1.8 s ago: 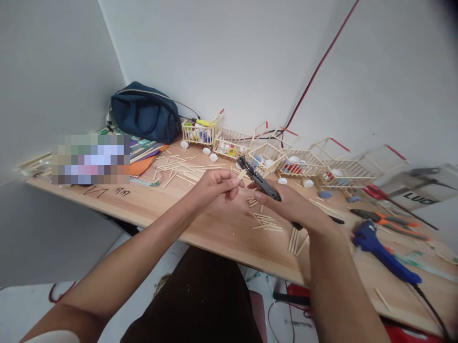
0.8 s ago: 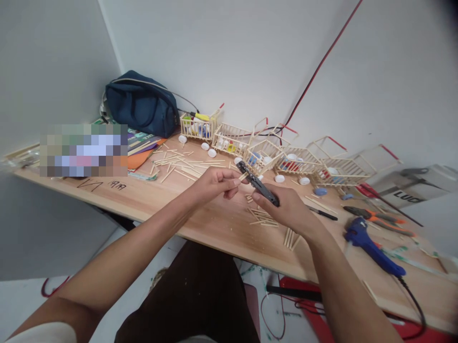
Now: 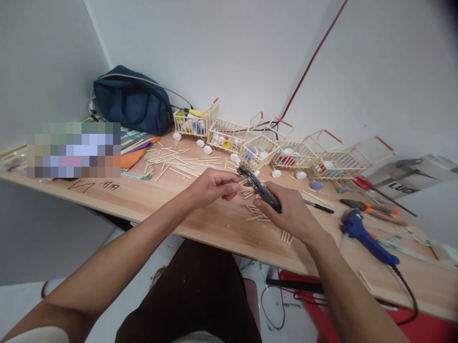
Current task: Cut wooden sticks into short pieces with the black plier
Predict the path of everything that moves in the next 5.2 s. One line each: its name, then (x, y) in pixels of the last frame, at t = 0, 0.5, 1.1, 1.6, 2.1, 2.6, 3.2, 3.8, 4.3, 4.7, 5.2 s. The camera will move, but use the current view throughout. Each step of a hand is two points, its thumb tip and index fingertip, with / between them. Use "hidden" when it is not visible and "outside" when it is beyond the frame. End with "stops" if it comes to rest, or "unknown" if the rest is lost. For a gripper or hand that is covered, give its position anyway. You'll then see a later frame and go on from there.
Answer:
black plier: (259, 187) (261, 193) (259, 197) (259, 193) (255, 189) (250, 182) (254, 182) (255, 184) (256, 184) (255, 182) (267, 181)
short wooden stick: (240, 182) (245, 190) (244, 193) (242, 188) (238, 183) (233, 178) (237, 177) (236, 181) (236, 181) (235, 181) (239, 177)
thin wooden stick: (242, 181) (247, 190) (246, 193) (244, 187) (243, 181) (235, 177) (239, 176) (237, 181) (237, 181) (236, 181) (239, 179)
left hand: (245, 186)/(236, 197) (246, 194)/(231, 205) (248, 196)/(234, 208) (244, 192)/(246, 200) (241, 187)/(242, 196) (236, 182)/(238, 187) (237, 180)/(242, 188) (238, 183)/(242, 191) (240, 185)/(237, 195) (239, 183)/(239, 192) (241, 182)/(239, 187)
right hand: (253, 201)/(257, 199) (257, 206)/(259, 192) (255, 208)/(259, 207) (253, 204)/(249, 200) (250, 199)/(251, 200) (246, 192)/(253, 196) (252, 194)/(248, 193) (251, 196)/(254, 196) (254, 197)/(261, 198) (253, 194)/(264, 192) (267, 181)/(261, 200)

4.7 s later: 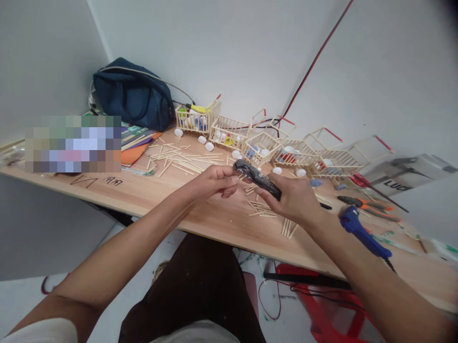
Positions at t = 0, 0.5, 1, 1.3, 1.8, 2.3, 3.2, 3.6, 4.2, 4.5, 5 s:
black plier: (258, 178) (270, 177) (275, 160) (264, 157) (299, 157) (291, 151) (276, 139) (276, 138) (268, 168) (264, 175) (264, 179)
short wooden stick: (239, 177) (243, 173) (248, 177) (248, 178) (271, 170) (263, 169) (245, 167) (245, 168) (245, 160) (244, 162) hidden
thin wooden stick: (240, 177) (243, 175) (246, 179) (245, 181) (251, 187) (256, 170) (244, 169) (244, 170) (247, 160) (245, 162) hidden
left hand: (243, 179)/(243, 187) (245, 178)/(243, 183) (246, 179)/(238, 192) (249, 184)/(247, 189) (249, 189)/(245, 193) (252, 174)/(261, 167) (254, 167)/(247, 173) (254, 165)/(245, 172) (245, 163)/(244, 163) (245, 165)/(246, 164) (250, 168)/(247, 170)
right hand: (256, 189)/(266, 188) (270, 177)/(263, 196) (258, 175)/(258, 176) (255, 176)/(257, 178) (282, 169)/(284, 174) unknown

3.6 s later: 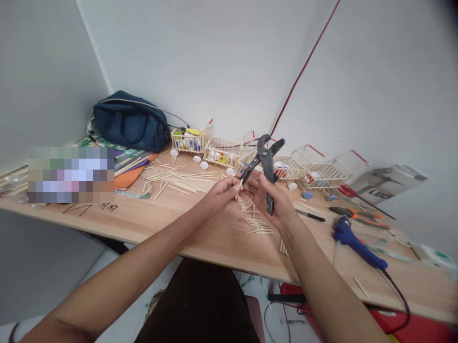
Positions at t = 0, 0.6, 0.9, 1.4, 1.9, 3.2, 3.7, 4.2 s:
black plier: (266, 160) (261, 187) (258, 194) (258, 198) (259, 201) (259, 196) (259, 196) (261, 199)
thin wooden stick: (238, 191) (240, 180) (239, 182) hidden hidden (240, 184) hidden hidden
right hand: (258, 174)/(242, 169) (262, 208)/(256, 198) (257, 216)/(257, 195) (259, 220)/(263, 196) (259, 222)/(264, 204) (256, 217)/(262, 204) (257, 217)/(264, 202) (262, 219)/(269, 209)

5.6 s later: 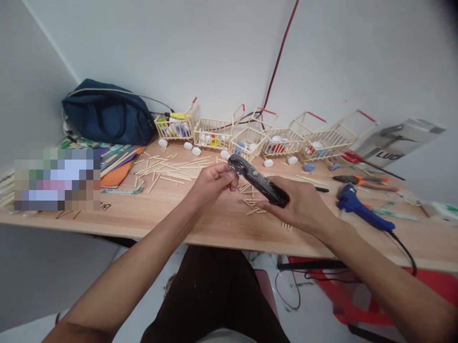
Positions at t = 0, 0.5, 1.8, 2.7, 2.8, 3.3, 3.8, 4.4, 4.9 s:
right hand: (258, 202)/(266, 194) (254, 199)/(258, 198) (255, 195)/(254, 200) (251, 199)/(253, 200) (251, 199)/(254, 201) (256, 191)/(260, 203) (253, 194)/(257, 198) (252, 196)/(262, 191) (253, 198)/(262, 187)

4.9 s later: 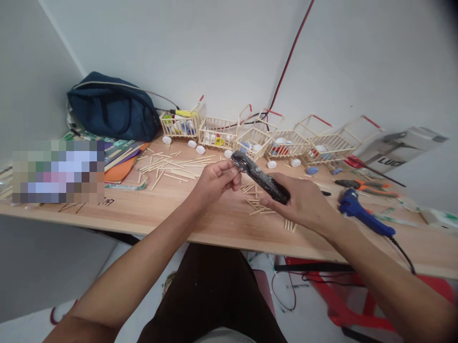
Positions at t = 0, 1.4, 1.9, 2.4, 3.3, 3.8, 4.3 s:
black plier: (260, 177) (260, 178) (261, 178) (262, 181) (278, 157) (280, 135) (301, 135)
short wooden stick: (239, 170) (240, 168) (240, 168) (242, 171) (256, 176) (251, 164) (270, 155)
thin wooden stick: (240, 170) (242, 167) (241, 168) (242, 171) (255, 188) stops
left hand: (244, 170)/(238, 177) (244, 169)/(242, 175) (244, 169)/(241, 176) (245, 171)/(241, 176) (257, 181)/(246, 181) (237, 163)/(230, 167) (182, 161)/(184, 160)
right hand: (258, 198)/(266, 188) (259, 196)/(261, 197) (259, 197)/(267, 199) (260, 200)/(269, 200) (259, 178)/(261, 179) (254, 156)/(257, 161) (273, 147)/(275, 150)

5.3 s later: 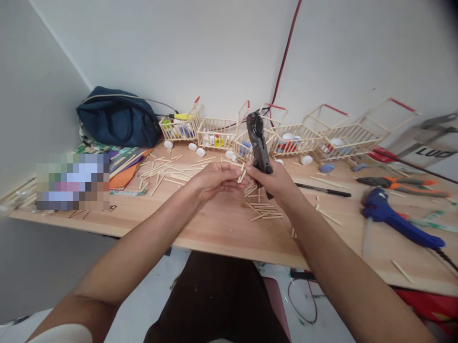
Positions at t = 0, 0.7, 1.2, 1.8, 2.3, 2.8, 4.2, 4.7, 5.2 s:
black plier: (259, 146) (257, 146) (253, 148) (253, 150) (248, 155) (253, 150) (263, 145) (299, 131) (305, 131)
short wooden stick: (244, 171) (242, 174) (241, 182) (238, 174) (236, 175) (237, 176) (246, 172) (264, 152) hidden
thin wooden stick: (241, 175) (240, 178) (240, 185) (236, 177) (234, 178) (235, 179) (242, 177) (249, 189) hidden
left hand: (247, 173)/(243, 176) (248, 176)/(245, 180) (249, 179)/(246, 184) (247, 177)/(243, 179) (243, 177)/(240, 180) (244, 177)/(242, 181) (246, 174)/(248, 181) (247, 187)/(249, 189) (252, 192)/(251, 195)
right hand: (244, 166)/(252, 171) (242, 171)/(245, 169) (239, 171)/(245, 175) (242, 171)/(240, 166) (241, 175)/(235, 168) (240, 174)/(239, 167) (246, 166)/(250, 171) (272, 147)/(271, 149) (275, 147)/(275, 146)

